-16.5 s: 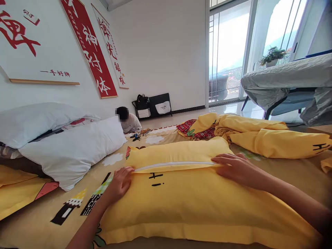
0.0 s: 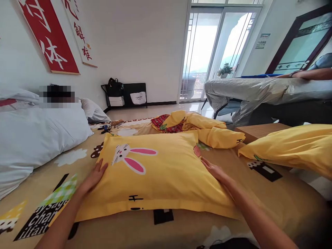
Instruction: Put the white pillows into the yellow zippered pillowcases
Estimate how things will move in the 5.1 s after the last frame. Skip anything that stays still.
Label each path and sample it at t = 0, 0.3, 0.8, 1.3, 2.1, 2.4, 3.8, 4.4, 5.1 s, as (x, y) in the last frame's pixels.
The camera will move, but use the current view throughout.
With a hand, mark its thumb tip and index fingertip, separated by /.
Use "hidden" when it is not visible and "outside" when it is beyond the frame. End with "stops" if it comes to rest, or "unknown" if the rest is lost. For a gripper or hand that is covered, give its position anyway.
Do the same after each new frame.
left hand: (104, 162)/(100, 158) (122, 118)/(120, 110) (153, 144)/(150, 139) (139, 141)/(134, 139) (124, 144)/(121, 143) (123, 144)/(119, 143) unknown
right hand: (204, 160)/(202, 157) (179, 121)/(180, 119) (155, 144)/(157, 141) (163, 141)/(165, 138) (186, 140)/(187, 140) (154, 139)/(155, 132) (209, 184)/(209, 170) (168, 146)/(166, 138) (163, 152)/(162, 144)

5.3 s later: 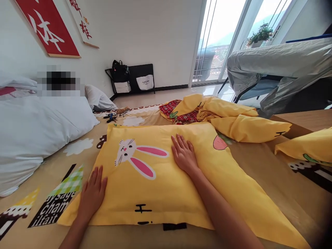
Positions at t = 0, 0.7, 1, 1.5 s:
left hand: (106, 178)/(103, 165) (64, 206)/(56, 188) (139, 127)/(135, 117) (165, 135)/(159, 130)

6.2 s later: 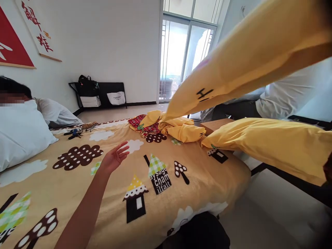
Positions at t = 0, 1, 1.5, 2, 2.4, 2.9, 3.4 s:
empty yellow pillowcase: (186, 131) (186, 131) (185, 132) (175, 118) (141, 138) (118, 173) (112, 179)
left hand: (121, 147)/(126, 143) (126, 165)/(128, 167) (132, 169)/(132, 174) (132, 169)/(133, 175) (136, 176)/(132, 164) (85, 159)/(85, 156) (82, 159)/(92, 154)

